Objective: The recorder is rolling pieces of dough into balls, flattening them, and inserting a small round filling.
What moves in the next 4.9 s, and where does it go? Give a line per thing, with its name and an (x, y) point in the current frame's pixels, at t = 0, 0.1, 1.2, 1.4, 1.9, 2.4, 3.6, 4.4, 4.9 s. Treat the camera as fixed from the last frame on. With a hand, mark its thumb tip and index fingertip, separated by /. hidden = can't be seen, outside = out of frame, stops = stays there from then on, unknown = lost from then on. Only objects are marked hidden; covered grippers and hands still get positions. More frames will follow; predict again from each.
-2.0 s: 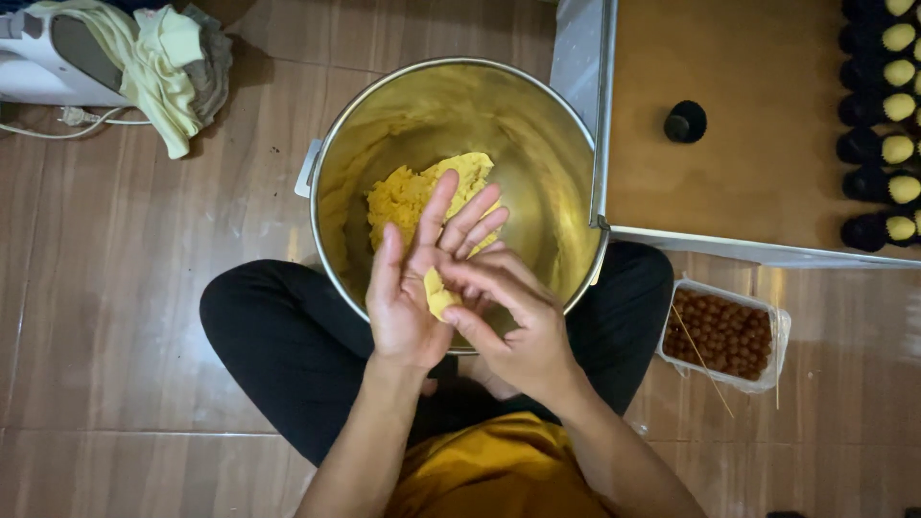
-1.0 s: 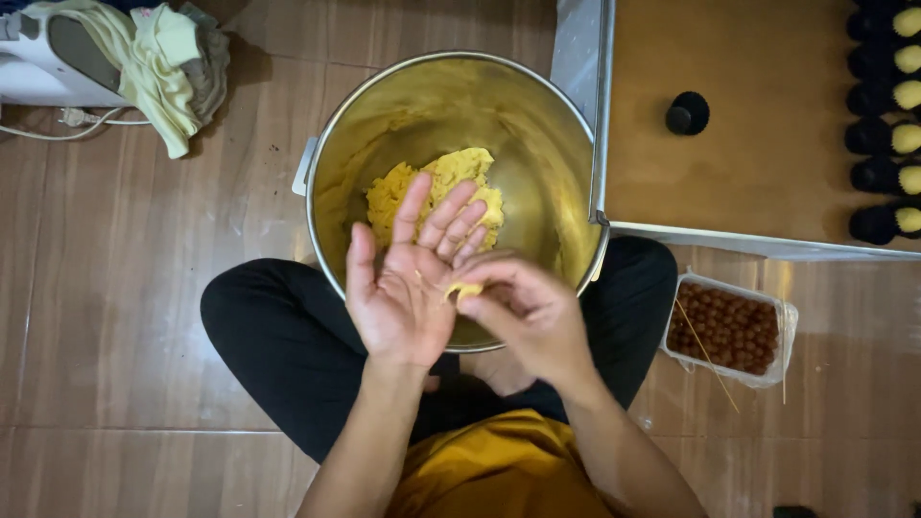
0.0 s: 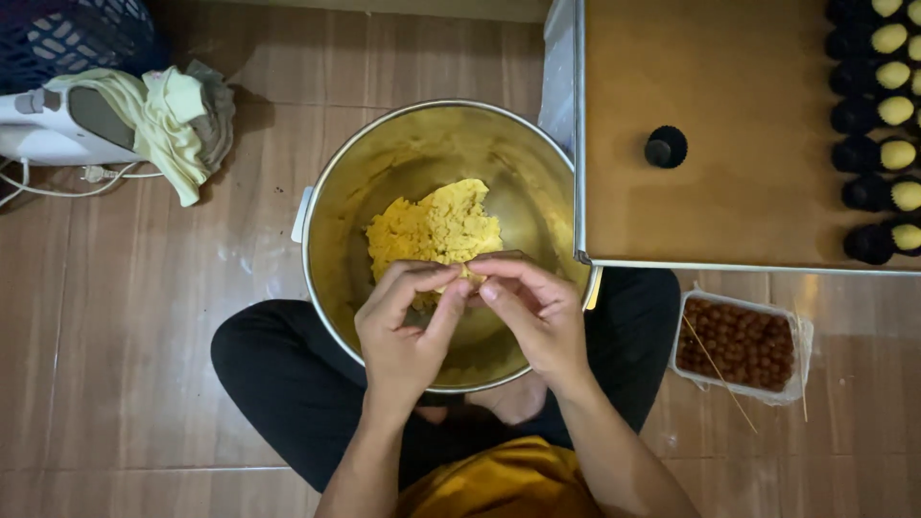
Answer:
small piece of yellow dough: (471, 276) (463, 274) (485, 280) (484, 280) (480, 277) (478, 282) (473, 280) (468, 277) (483, 315)
left hand: (464, 287)/(454, 269) (465, 284)/(452, 257) (477, 300)/(474, 265) (484, 306)/(478, 251) (480, 302)/(477, 255) (482, 303)/(477, 260) (476, 295)/(472, 263) (467, 296)/(458, 263) (489, 325)/(474, 286)
right hand: (487, 287)/(476, 268) (485, 290)/(476, 264) (497, 282)/(493, 252) (495, 282)/(514, 220) (493, 282)/(527, 210) (491, 286)/(504, 226) (491, 278)/(483, 248) (480, 300)/(488, 245) (536, 282)/(485, 223)

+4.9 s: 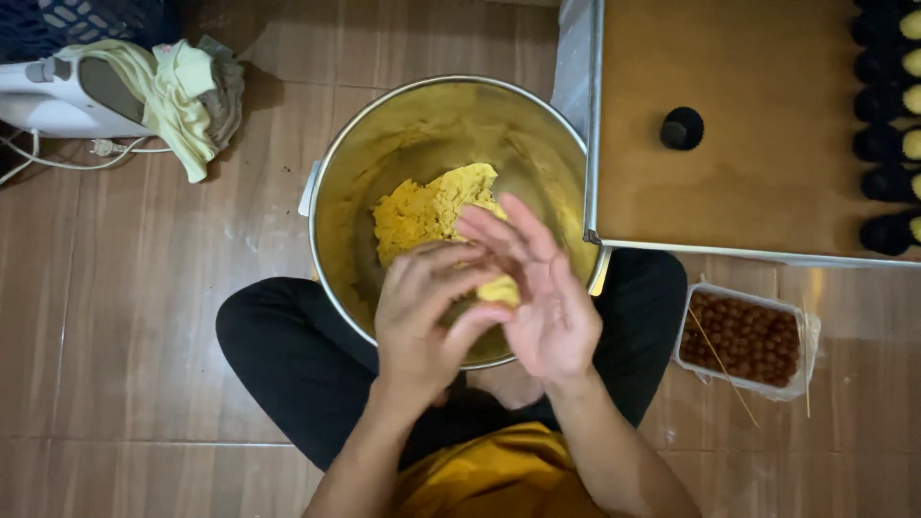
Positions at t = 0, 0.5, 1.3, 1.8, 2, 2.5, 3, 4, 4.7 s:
small piece of yellow dough: (498, 291) hidden hidden hidden (519, 337) hidden hidden hidden hidden
left hand: (503, 303)/(489, 262) (604, 416)/(615, 287) (583, 474)/(617, 335) (599, 472)/(677, 352) (603, 473)/(631, 357) (568, 470)/(638, 339) (572, 515)/(616, 405) (585, 481)/(654, 366) (583, 480)/(672, 354)
right hand: (553, 257)/(503, 198) (583, 210)/(466, 177) (590, 198)/(443, 170) (559, 235)/(429, 213) (633, 316)/(506, 124) (564, 287)/(498, 167) (619, 251)/(470, 182) (595, 250)/(474, 210) (577, 268)/(420, 252)

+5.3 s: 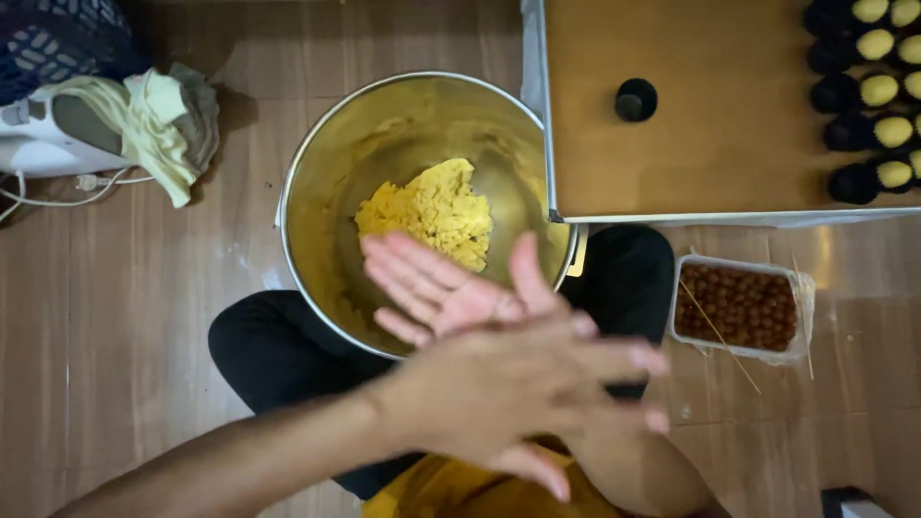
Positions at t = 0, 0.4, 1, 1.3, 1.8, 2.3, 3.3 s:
small piece of yellow dough: hidden hidden hidden hidden hidden (502, 308) outside
left hand: (564, 502)/(654, 408) (557, 473)/(648, 384) (573, 442)/(649, 340) (555, 412)/(618, 296) (576, 460)/(652, 304) (355, 329)/(382, 180) (309, 330)/(335, 250)
right hand: (538, 238)/(385, 244) (529, 251)/(385, 246) (552, 276)/(391, 238) (546, 289)/(406, 239) (513, 242)/(377, 227) (538, 245)/(443, 238) (896, 194)/(919, 142)

